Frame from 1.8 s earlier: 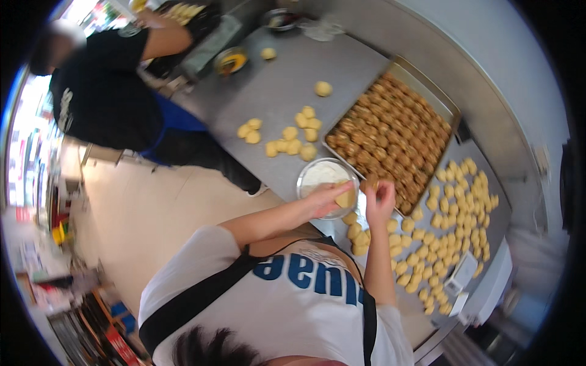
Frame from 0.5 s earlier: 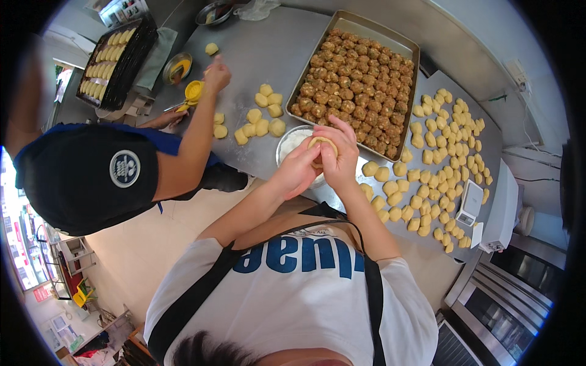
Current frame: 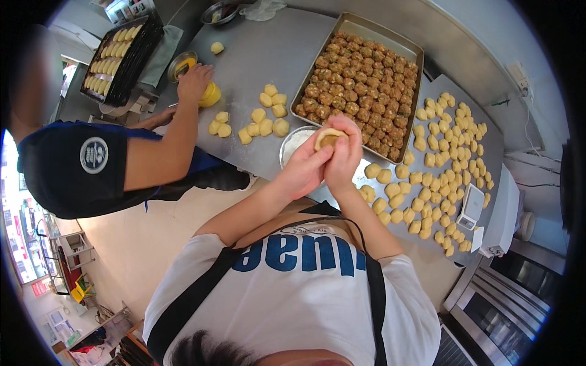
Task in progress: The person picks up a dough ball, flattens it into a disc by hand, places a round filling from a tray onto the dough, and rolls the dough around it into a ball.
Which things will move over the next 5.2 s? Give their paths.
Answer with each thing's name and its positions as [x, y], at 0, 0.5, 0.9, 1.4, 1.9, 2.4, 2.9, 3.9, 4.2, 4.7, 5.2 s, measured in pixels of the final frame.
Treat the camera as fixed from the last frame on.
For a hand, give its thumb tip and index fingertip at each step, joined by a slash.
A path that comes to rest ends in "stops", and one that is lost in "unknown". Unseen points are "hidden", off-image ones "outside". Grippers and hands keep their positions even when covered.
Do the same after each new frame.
yellow dough ball: [329, 140] [312, 137] [308, 135] [311, 148] [281, 164] [231, 96] stops
yellow dough ball: hidden hidden hidden hidden [340, 178] [343, 183] [307, 169] [295, 148] [284, 154] [300, 140] [337, 161]
brown filling ball: [330, 142] [310, 138] hidden hidden hidden hidden hidden hidden hidden hidden hidden
brown filling ball: hidden hidden hidden hidden hidden hidden hidden hidden [303, 110] [306, 139] [337, 158]
left hand: [325, 143]/[336, 127] [315, 145]/[319, 123] [312, 143]/[317, 120] [315, 148]/[322, 132] [273, 141]/[290, 143] [266, 134]/[279, 138] [300, 139]/[329, 154] [259, 136]/[298, 135] [278, 148]/[286, 147] [300, 137]/[308, 132] [328, 148]/[341, 145]
right hand: [337, 137]/[327, 128] [322, 135]/[312, 128] [322, 132]/[311, 120] [318, 141]/[306, 130] [289, 163]/[285, 148] [340, 187]/[343, 178] [309, 171]/[312, 157] [301, 154]/[303, 140] [306, 111]/[308, 106] [306, 145]/[310, 121] [331, 159]/[335, 141]

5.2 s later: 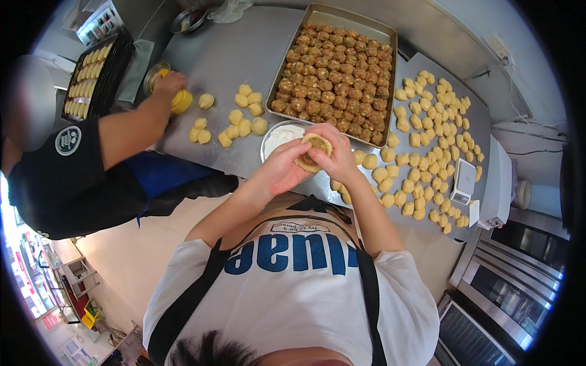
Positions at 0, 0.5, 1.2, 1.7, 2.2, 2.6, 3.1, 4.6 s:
yellow dough ball: [313, 152] [314, 139] [290, 141] [296, 144] [297, 140] [277, 141] [262, 152] [196, 103]
left hand: [304, 140]/[318, 135] [300, 134]/[317, 123] [298, 136]/[304, 116] [296, 146]/[299, 116] [295, 144]/[298, 113] [269, 116]/[294, 111] [250, 130]/[269, 129] [290, 150]/[306, 156]
right hand: [309, 151]/[311, 132] [314, 137]/[309, 124] [302, 131]/[293, 127] [307, 129]/[295, 127] [310, 136]/[297, 129] [271, 149]/[272, 123] [267, 154]/[259, 135] [316, 169]/[322, 158]

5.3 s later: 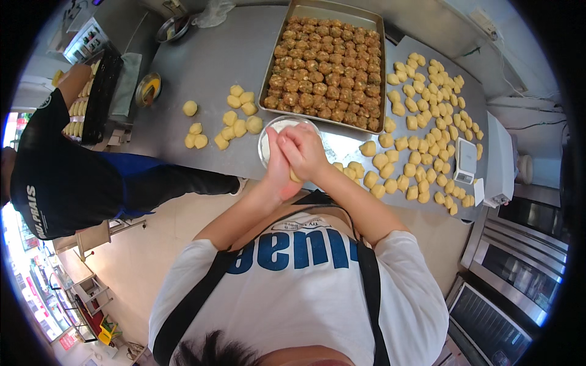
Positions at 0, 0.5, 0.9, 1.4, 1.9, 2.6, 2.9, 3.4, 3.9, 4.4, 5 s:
yellow dough ball: [296, 174] [278, 159] [270, 166] [291, 141] [311, 148] [291, 134] [289, 130] [284, 134] [291, 140] [281, 139] [262, 154]
brown filling ball: hidden hidden [287, 105] [292, 142] [311, 147] [295, 136] [288, 132] hidden hidden hidden hidden
left hand: [273, 127]/[312, 128] [254, 139]/[280, 134] [264, 155]/[271, 151] [285, 135]/[295, 131] [296, 134]/[314, 130] [286, 132]/[298, 116] [282, 132]/[289, 111] [284, 139]/[286, 112] [289, 142]/[290, 109] [254, 121]/[285, 112] [241, 139]/[262, 137]
right hand: [281, 145]/[277, 140] [274, 138]/[275, 131] [293, 106]/[292, 99] [292, 146]/[292, 116] [303, 147]/[304, 129] [301, 129]/[289, 118] [299, 122]/[286, 113] [294, 124]/[280, 125] [294, 131]/[283, 126] [273, 148]/[269, 127] [267, 160]/[267, 139]

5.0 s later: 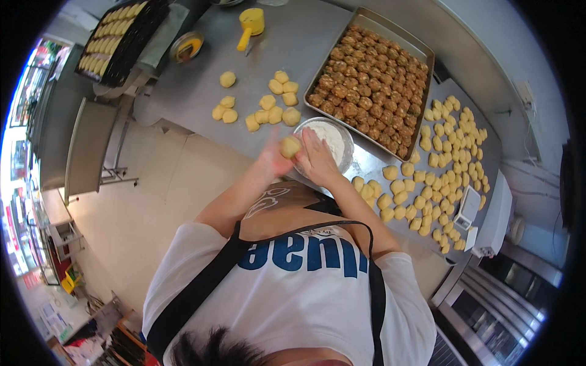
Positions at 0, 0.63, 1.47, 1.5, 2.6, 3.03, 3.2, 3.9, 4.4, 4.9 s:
yellow dough ball: [290, 146] [239, 87] stops
yellow dough ball: [390, 172] [374, 168] [337, 170] [333, 172] [322, 143] [314, 152] [318, 148] [357, 156] [374, 149] [355, 147]
brown filling ball: hidden hidden hidden hidden hidden [349, 107] [350, 107] [352, 155] [368, 148] [352, 149]
left hand: [275, 125]/[295, 129] [306, 133]/[323, 142] [329, 151]/[342, 158] [332, 150]/[346, 156] [289, 126]/[316, 127] [313, 143]/[315, 139] [312, 135]/[317, 133] [340, 145]/[352, 144] [348, 132]/[368, 133] [344, 136]/[361, 128]
right hand: [298, 154]/[302, 133] [367, 167]/[369, 164] [344, 177]/[355, 164] [333, 178]/[344, 163] [322, 145]/[326, 137] [348, 109]/[353, 103] [349, 108]/[353, 104] [344, 161]/[350, 142] [370, 149]/[384, 130] [366, 144]/[358, 130]

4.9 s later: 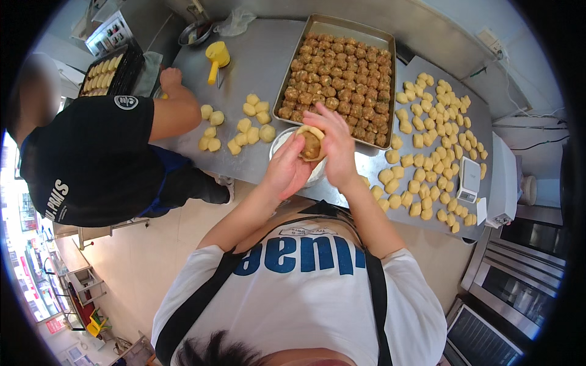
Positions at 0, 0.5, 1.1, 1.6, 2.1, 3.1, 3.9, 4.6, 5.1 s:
yellow dough ball: [310, 143] [310, 144] [324, 152] [304, 153] [288, 163] [213, 97] stops
yellow dough ball: hidden hidden hidden hidden hidden [342, 184] [343, 185] [278, 167] [284, 165]
left hand: [301, 136]/[318, 125] [308, 147]/[318, 126] [315, 149]/[326, 122] [289, 123]/[320, 123] [281, 143]/[296, 142] [283, 155]/[299, 157] [279, 167]/[290, 167] [272, 146]/[289, 148] [261, 131]/[302, 130]
right hand: [319, 137]/[310, 127] [312, 141]/[308, 136] [331, 142]/[321, 137] [293, 156]/[296, 137] [288, 163]/[283, 140] [342, 191]/[348, 174] [342, 188]/[343, 180] [281, 169]/[284, 163] [274, 150]/[277, 126]

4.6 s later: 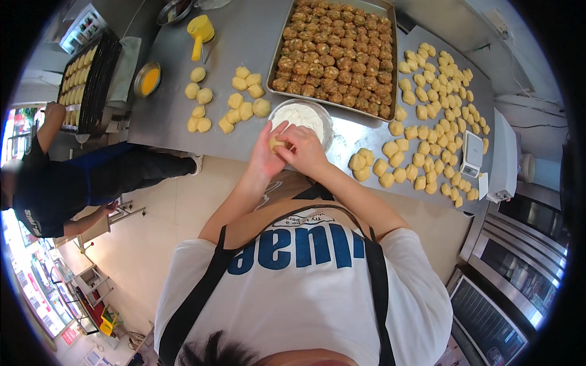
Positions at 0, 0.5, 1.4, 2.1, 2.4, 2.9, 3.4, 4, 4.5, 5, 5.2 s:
yellow dough ball: [277, 144] [285, 144] [284, 164] [283, 163] [284, 164] [284, 167] [292, 164] [311, 160] [298, 137] [295, 124] [315, 126]
yellow dough ball: [364, 156] [364, 156] [364, 155] [365, 155] [341, 145] [339, 146] [343, 144] [343, 145] [344, 146] [344, 146] hidden
brown filling ball: hidden hidden hidden hidden hidden hidden hidden hidden [322, 89] [333, 88] [320, 123]
left hand: [269, 122]/[286, 122] [257, 107]/[303, 103] [274, 133]/[306, 135] [274, 133]/[304, 135] [278, 134]/[307, 137] [277, 137]/[306, 141] [286, 135]/[312, 138] [298, 116]/[333, 126] [292, 128]/[299, 126] [291, 111]/[298, 111] [314, 112]/[326, 116]
right hand: [280, 146]/[284, 139] [274, 129]/[276, 100] [354, 173]/[356, 164] [361, 158]/[366, 153] [340, 155]/[347, 141] [342, 156]/[345, 152] [350, 144]/[350, 143] [309, 133]/[306, 125] [320, 92]/[320, 82] [329, 93]/[333, 80] [318, 126]/[331, 102]

